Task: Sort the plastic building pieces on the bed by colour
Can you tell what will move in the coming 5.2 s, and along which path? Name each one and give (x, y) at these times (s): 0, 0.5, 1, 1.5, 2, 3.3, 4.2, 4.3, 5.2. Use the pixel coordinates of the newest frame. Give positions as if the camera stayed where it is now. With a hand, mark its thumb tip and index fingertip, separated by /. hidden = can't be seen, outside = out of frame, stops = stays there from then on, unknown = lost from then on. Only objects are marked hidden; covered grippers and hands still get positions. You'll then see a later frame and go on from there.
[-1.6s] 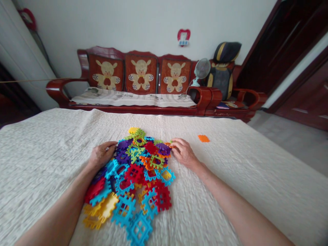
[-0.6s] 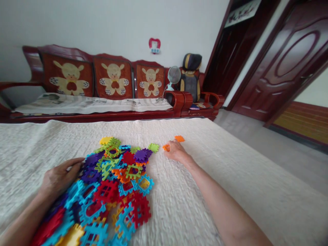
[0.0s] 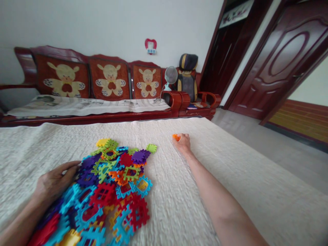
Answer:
orange square frame piece: (139, 165) (139, 165) (139, 165) (139, 165) (141, 164) (162, 146) (176, 136) (175, 137) (174, 138)
green square frame piece: (131, 174) (131, 174) (131, 174) (131, 174) (131, 174) (131, 174) (131, 174) (131, 174) (139, 169)
right hand: (174, 138)/(177, 136) (175, 140)/(177, 137) (159, 150)/(153, 143) (145, 156)/(140, 153) (146, 164)/(143, 163) (160, 149)/(164, 146) (176, 138)/(177, 136) (176, 139)/(177, 136) (139, 176)/(132, 172)

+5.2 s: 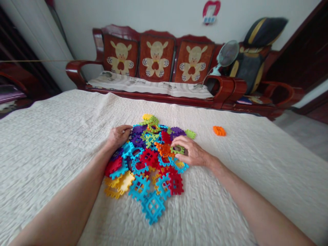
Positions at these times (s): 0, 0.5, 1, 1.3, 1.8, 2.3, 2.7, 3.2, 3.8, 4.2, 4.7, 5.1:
orange square frame piece: hidden hidden hidden hidden hidden (151, 128) (151, 128) (153, 127) (174, 122) (215, 127) (219, 129) (218, 129)
green square frame piece: (178, 149) (183, 148) hidden hidden hidden hidden hidden hidden (188, 147) stops
right hand: (177, 155)/(171, 150) (177, 152)/(175, 150) (177, 146)/(170, 143) (172, 153)/(166, 146) (169, 137)/(162, 131) (156, 132)/(151, 125) (154, 123)/(151, 122) (152, 131)/(152, 125) (175, 127)/(173, 120) (213, 131)/(214, 126) (215, 130)/(219, 127) (213, 130)/(220, 127)

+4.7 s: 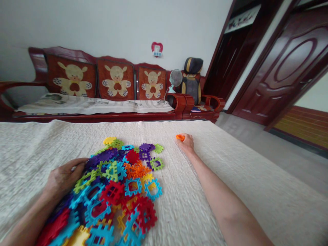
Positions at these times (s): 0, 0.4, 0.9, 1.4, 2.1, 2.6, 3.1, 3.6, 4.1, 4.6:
left hand: (83, 165)/(88, 163) (82, 165)/(87, 162) (83, 164)/(88, 162) (85, 166)/(96, 161) (109, 150)/(111, 146) (108, 162)/(113, 161) (115, 150)/(109, 151) (96, 142)/(100, 139) (111, 151)/(107, 150) (103, 141)/(103, 140)
right hand: (178, 139)/(180, 136) (177, 139)/(181, 135) (177, 140)/(182, 136) (174, 140)/(175, 134) (168, 166)/(166, 160) (167, 166)/(166, 160) (167, 166)/(166, 161) (167, 166)/(165, 161) (179, 174)/(178, 169) (179, 174)/(178, 171)

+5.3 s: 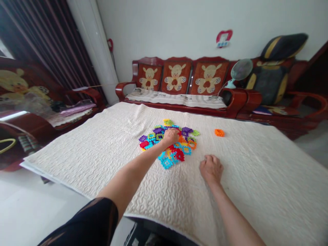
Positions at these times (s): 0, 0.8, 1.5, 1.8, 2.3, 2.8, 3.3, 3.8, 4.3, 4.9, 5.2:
left hand: (177, 135)/(178, 135) (164, 130)/(165, 128) (164, 135)/(166, 131) (160, 128)/(163, 128) (160, 130)/(164, 129) (171, 137)/(171, 139) (172, 138)/(171, 137) (181, 134)/(180, 135) (157, 127)/(158, 128) unknown

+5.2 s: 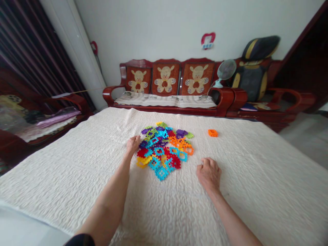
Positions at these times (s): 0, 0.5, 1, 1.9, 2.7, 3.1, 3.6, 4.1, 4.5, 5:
orange square frame piece: (189, 150) (189, 150) (189, 150) (189, 150) (190, 147) (193, 147) (194, 146) (195, 147) (199, 147) (199, 148)
left hand: (139, 136)/(141, 140) (142, 130)/(145, 131) (151, 131)/(153, 130) (175, 147)/(178, 148) (183, 152)/(187, 148) (183, 151)/(186, 150) (184, 151)/(186, 153) stops
right hand: (203, 165)/(201, 161) (203, 165)/(202, 161) (203, 165)/(201, 161) (201, 164)/(199, 158) (192, 149)/(190, 145) (195, 149)/(192, 146) (197, 145)/(197, 145) (199, 147)/(200, 148) (204, 147)/(203, 148) (196, 151)/(200, 146)

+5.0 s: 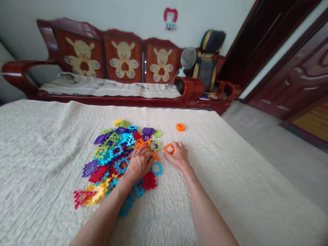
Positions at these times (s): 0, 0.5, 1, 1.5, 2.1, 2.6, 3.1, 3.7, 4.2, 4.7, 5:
orange square frame piece: (169, 149) (177, 146) (177, 146) (177, 145) (178, 144) (177, 145) (177, 145) (178, 145) (181, 127) stops
left hand: (153, 157)/(155, 158) (153, 157)/(155, 158) (153, 155)/(155, 153) (158, 183)/(159, 173) (154, 168)/(158, 159) (159, 160)/(161, 158) (166, 159)/(170, 155) (164, 156)/(167, 149) stops
right hand: (166, 152)/(170, 144) (181, 143)/(176, 143) (176, 150)/(176, 143) (176, 148)/(176, 143) (175, 148)/(176, 142) (176, 148)/(176, 142) (176, 148)/(176, 143) (177, 149)/(176, 143) (185, 129)/(184, 122) (184, 130)/(182, 121) (182, 131)/(178, 121)

